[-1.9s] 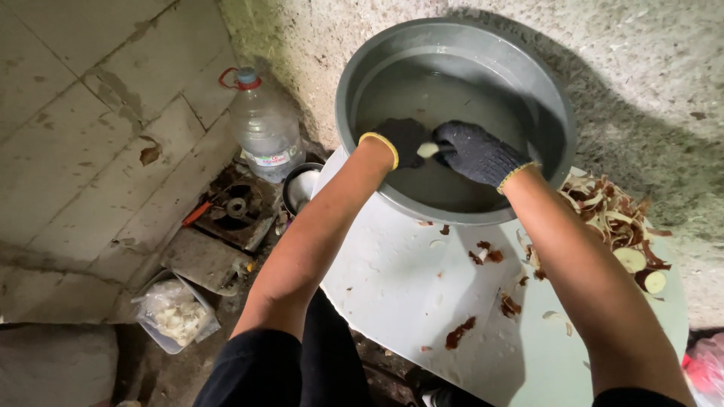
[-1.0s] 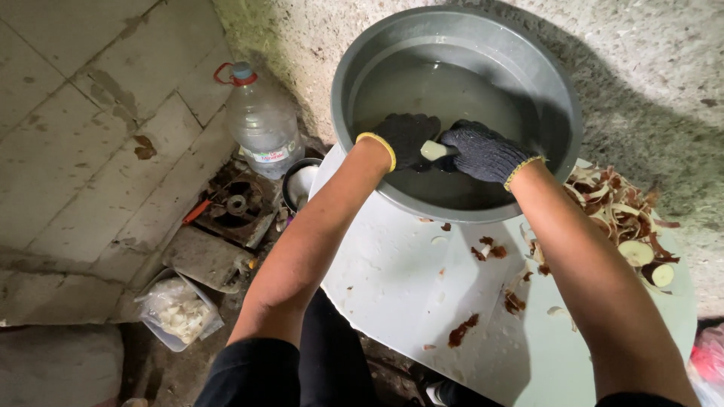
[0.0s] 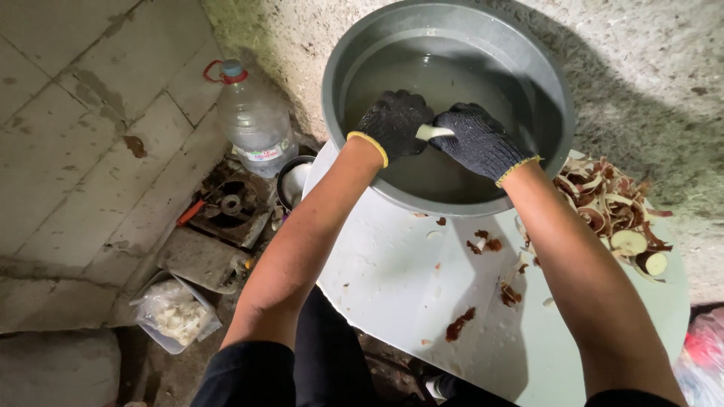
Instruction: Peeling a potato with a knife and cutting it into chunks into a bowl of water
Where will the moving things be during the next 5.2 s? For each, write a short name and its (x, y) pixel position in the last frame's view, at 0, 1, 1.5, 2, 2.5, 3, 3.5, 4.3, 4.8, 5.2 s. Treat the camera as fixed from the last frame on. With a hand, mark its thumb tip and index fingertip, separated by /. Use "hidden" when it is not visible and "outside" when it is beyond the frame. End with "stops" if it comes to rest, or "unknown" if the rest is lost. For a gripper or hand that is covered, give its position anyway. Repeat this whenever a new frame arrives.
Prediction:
peeled white potato piece: (430, 132) (435, 120) (451, 102) (516, 121) (589, 170) (583, 210) (552, 241) (480, 232) (510, 228) (513, 225)
black-handled knife: hidden hidden hidden hidden (603, 271) (603, 271) (603, 271) (603, 271) (592, 252) (593, 253)
left hand: (428, 144)/(430, 121) (420, 138)/(421, 110) (434, 114)/(443, 85) (490, 130)/(508, 106) (563, 176)/(577, 158) (548, 208)/(559, 196) (530, 229)/(532, 234) (469, 249)/(462, 237) (503, 248)/(496, 229) (513, 251)/(502, 224)
right hand: (429, 136)/(434, 133) (442, 128)/(445, 117) (468, 112)/(461, 97) (536, 134)/(535, 118) (603, 182)/(607, 162) (588, 219)/(599, 203) (543, 242)/(558, 226) (497, 250)/(499, 238) (580, 258)/(591, 241) (596, 263)/(602, 253)

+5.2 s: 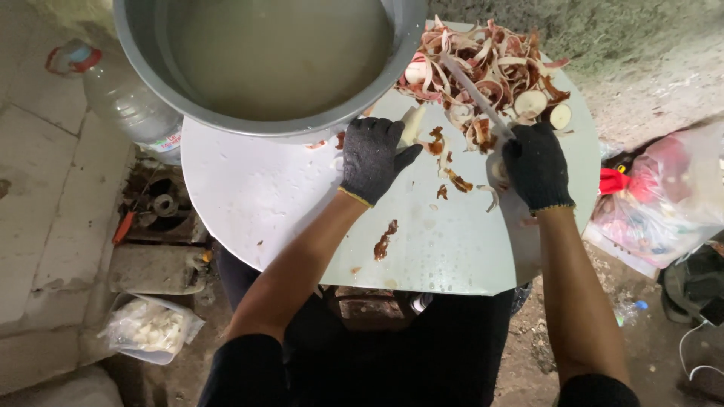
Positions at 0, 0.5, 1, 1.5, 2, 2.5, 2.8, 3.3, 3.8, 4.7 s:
peeled white potato piece: (411, 125) (400, 127) (404, 127) (404, 128) (420, 136) (429, 138) (430, 140) (430, 144) (429, 144) (426, 139)
black-handled knife: (503, 129) (491, 157) (493, 142) (472, 138) (452, 129) (462, 125) (454, 131) (450, 135) (449, 130) (437, 150)
left hand: (417, 152)/(400, 127) (409, 138)/(385, 145) (410, 141)/(386, 144) (414, 148)/(391, 144) (421, 155)/(410, 140) (426, 158)/(417, 142) (427, 158)/(419, 141) (433, 162)/(422, 144) (427, 164)/(418, 143) (433, 162)/(416, 138)
right hand: (512, 139)/(514, 127) (500, 173)/(508, 177) (511, 163)/(512, 172) (484, 150)/(487, 145) (459, 139)/(459, 136) (469, 137)/(476, 134) (462, 139)/(472, 130) (455, 147)/(456, 134) (455, 144)/(455, 132) (453, 167)/(453, 157)

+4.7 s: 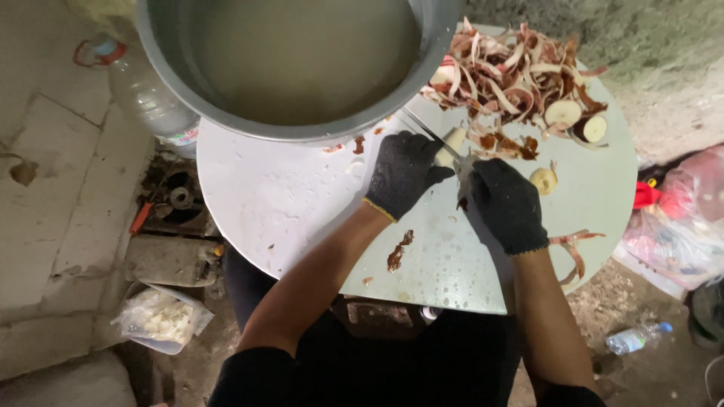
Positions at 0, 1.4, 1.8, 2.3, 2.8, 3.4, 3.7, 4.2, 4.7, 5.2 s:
black-handled knife: (460, 159) (479, 145) (468, 158) (474, 151) (472, 152) (467, 160) (480, 149) (472, 153) (464, 160) (478, 148)
right hand: (475, 177)/(477, 167) (490, 166)/(492, 155) (477, 176)/(479, 163) (484, 168)/(483, 160) (484, 167)/(484, 160) (481, 174)/(482, 164) (489, 163)/(490, 156) (482, 169)/(483, 161) (474, 178)/(475, 166) (488, 165)/(492, 154)

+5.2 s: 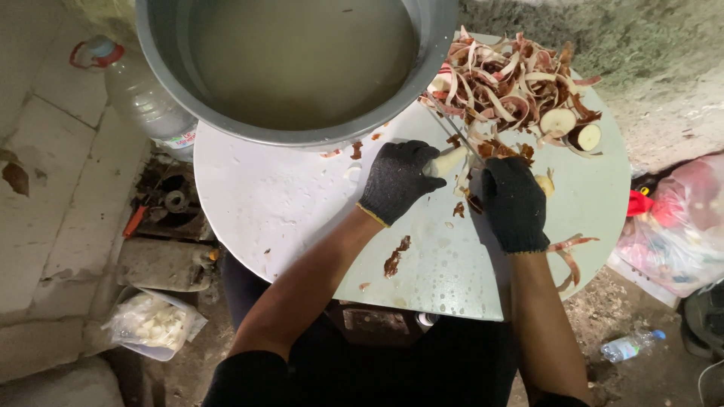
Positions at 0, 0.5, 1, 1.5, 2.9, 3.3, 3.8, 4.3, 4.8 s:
black-handled knife: (475, 155) (460, 170) (477, 155) (460, 173) (475, 154) (475, 155) (480, 159) (461, 176) (479, 166)
left hand: (444, 181)/(436, 153) (445, 182)/(435, 153) (440, 175)/(440, 154) (441, 178)/(435, 149) (447, 178)/(430, 154) (444, 177)/(429, 157) (442, 181)/(429, 155) (442, 179)/(428, 154) (444, 172)/(423, 166)
right hand: (485, 172)/(489, 161) (468, 186)/(467, 174) (488, 172)/(489, 163) (468, 187)/(467, 173) (487, 169)/(488, 164) (480, 174)/(489, 167) (480, 181)/(492, 167) (469, 193)/(472, 184) (483, 178)/(493, 185)

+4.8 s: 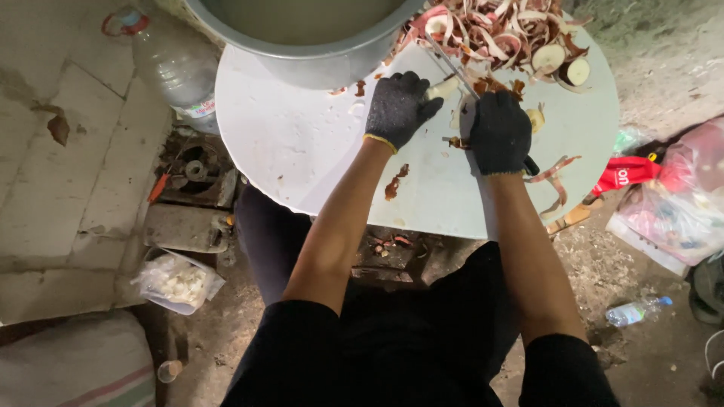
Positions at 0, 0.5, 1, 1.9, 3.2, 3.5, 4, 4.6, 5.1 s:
black-handled knife: (473, 94) (460, 103) (477, 85) (457, 100) (472, 82) (472, 85) (455, 94) (462, 97) (471, 86)
left hand: (441, 100)/(422, 97) (440, 101)/(427, 92) (439, 110)/(436, 87) (440, 108)/(434, 87) stops
right hand: (477, 105)/(485, 111) (463, 110)/(468, 111) (483, 91)/(485, 95) (459, 109)/(464, 106) (477, 94)/(481, 94) (478, 94)/(480, 97) (464, 104)/(466, 108) (469, 105)/(470, 106) (481, 93)/(483, 95)

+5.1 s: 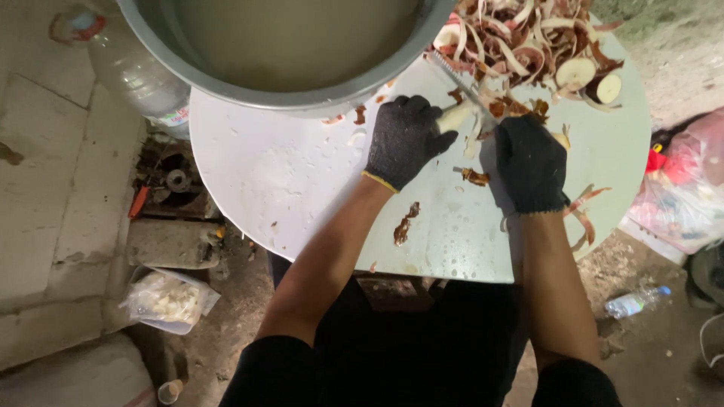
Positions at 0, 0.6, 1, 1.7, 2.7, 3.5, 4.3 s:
black-handled knife: (489, 116) (469, 132) (476, 123) (477, 129) (480, 125) (490, 123) (495, 122)
right hand: (501, 125)/(503, 126) (484, 141)/(487, 143) (489, 135)/(491, 139) (489, 140)/(487, 142) (490, 137)/(493, 137) (499, 135)/(501, 134) (504, 135)/(506, 132)

